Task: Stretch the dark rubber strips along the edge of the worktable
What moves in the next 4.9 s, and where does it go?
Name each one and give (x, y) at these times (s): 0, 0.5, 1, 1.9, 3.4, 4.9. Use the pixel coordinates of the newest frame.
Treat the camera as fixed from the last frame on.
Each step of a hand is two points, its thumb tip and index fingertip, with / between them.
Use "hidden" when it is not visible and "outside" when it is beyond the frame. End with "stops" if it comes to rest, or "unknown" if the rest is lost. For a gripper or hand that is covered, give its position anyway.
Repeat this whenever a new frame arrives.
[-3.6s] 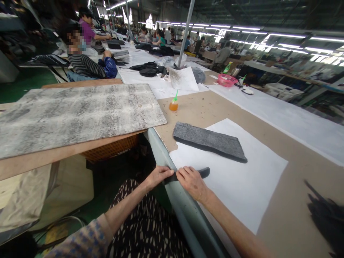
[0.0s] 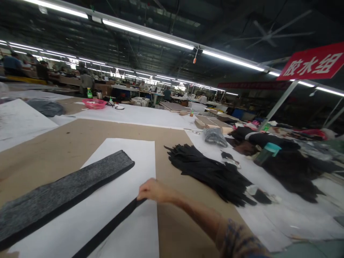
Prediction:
dark rubber strip: (105, 231) (208, 169) hidden hidden hidden hidden
dark rubber strip: hidden hidden hidden (75, 211) (156, 138) (108, 219)
right hand: (139, 200)/(143, 201) (213, 157)/(211, 160) (162, 164)/(159, 163) (38, 227)/(42, 230) (160, 133)/(161, 135) outside

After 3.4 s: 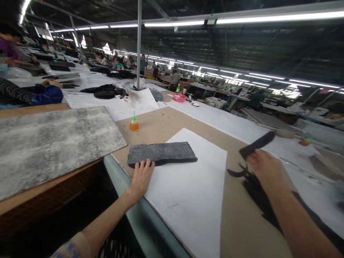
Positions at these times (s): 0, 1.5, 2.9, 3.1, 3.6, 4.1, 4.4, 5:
dark rubber strip: (248, 151) (185, 191) (186, 192) (185, 195) (173, 193) (167, 194) (162, 198) (145, 207)
left hand: (146, 171)/(154, 164) (144, 189)/(149, 191) (130, 198)/(142, 192) (126, 194)/(135, 189) (133, 195)/(132, 203) (124, 202)/(122, 211) (120, 206)/(118, 213) (114, 213)/(111, 221)
right hand: (258, 148)/(259, 152) (156, 190)/(152, 189) (160, 196)/(152, 193) (157, 199)/(149, 196) (144, 200)/(137, 197) (159, 196)/(153, 195) (161, 199)/(154, 198) (152, 203)/(147, 203)

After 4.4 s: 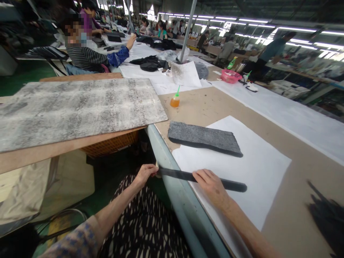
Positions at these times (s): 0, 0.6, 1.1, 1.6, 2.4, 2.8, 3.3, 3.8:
dark rubber strip: (200, 178) (180, 178) (173, 178) (175, 178) (164, 179) (158, 179) (157, 180) (160, 176)
left hand: (159, 168)/(157, 173) (153, 171)/(150, 175) (151, 164)/(153, 166) (174, 174)/(171, 179) (161, 175)/(159, 180) (155, 175)/(153, 180) (152, 177)/(149, 183) (156, 179)/(154, 185)
right hand: (199, 178)/(192, 174) (190, 178)/(184, 176) (187, 177)/(182, 175) (193, 178)/(188, 176) (197, 177)/(191, 175) (188, 178)/(184, 176) (205, 178)/(196, 174) (205, 170)/(196, 163)

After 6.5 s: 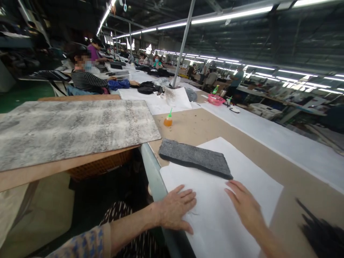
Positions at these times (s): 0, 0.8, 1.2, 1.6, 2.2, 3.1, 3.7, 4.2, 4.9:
dark rubber strip: hidden hidden (192, 163) (191, 162) (193, 160) (318, 174) (218, 194) (208, 200) (211, 198)
left hand: (196, 234)/(199, 201) (188, 221)/(192, 193) (186, 196)/(185, 192) (173, 166)/(177, 165) (173, 166)/(179, 159) (176, 166)/(183, 160) (192, 177)/(188, 176) (172, 186)/(179, 177) (172, 187)/(178, 177)

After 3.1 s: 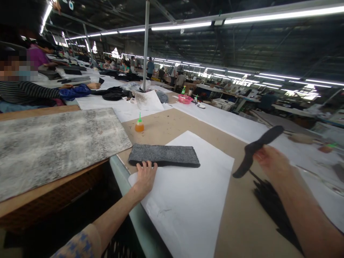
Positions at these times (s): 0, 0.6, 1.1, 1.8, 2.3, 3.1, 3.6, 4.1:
dark rubber strip: (252, 149) (188, 189) (181, 197) (185, 194) (182, 194) (184, 194) (180, 193) (180, 193)
left hand: (148, 172)/(156, 164) (163, 180)/(161, 179) (145, 196)/(152, 183) (146, 197)/(151, 184) (143, 195)/(151, 182) (144, 192)/(146, 195) (140, 202)/(145, 200) (134, 204)/(144, 196)
right hand: (255, 147)/(255, 149) (178, 193)/(174, 193) (205, 201)/(193, 189) (213, 206)/(205, 195) (186, 193)/(183, 186) (156, 191)/(152, 193) (156, 197)/(154, 196) (156, 197)/(148, 192)

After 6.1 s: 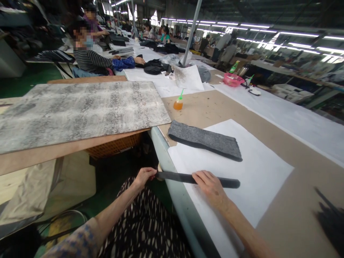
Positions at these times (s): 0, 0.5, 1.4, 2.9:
dark rubber strip: (196, 179) (181, 180) (174, 183) (161, 184)
left hand: (158, 171)/(156, 175) (150, 174)/(148, 178) unknown
right hand: (200, 180)/(192, 176) (193, 180)/(186, 177) (187, 180)/(183, 179) (202, 182)/(194, 177)

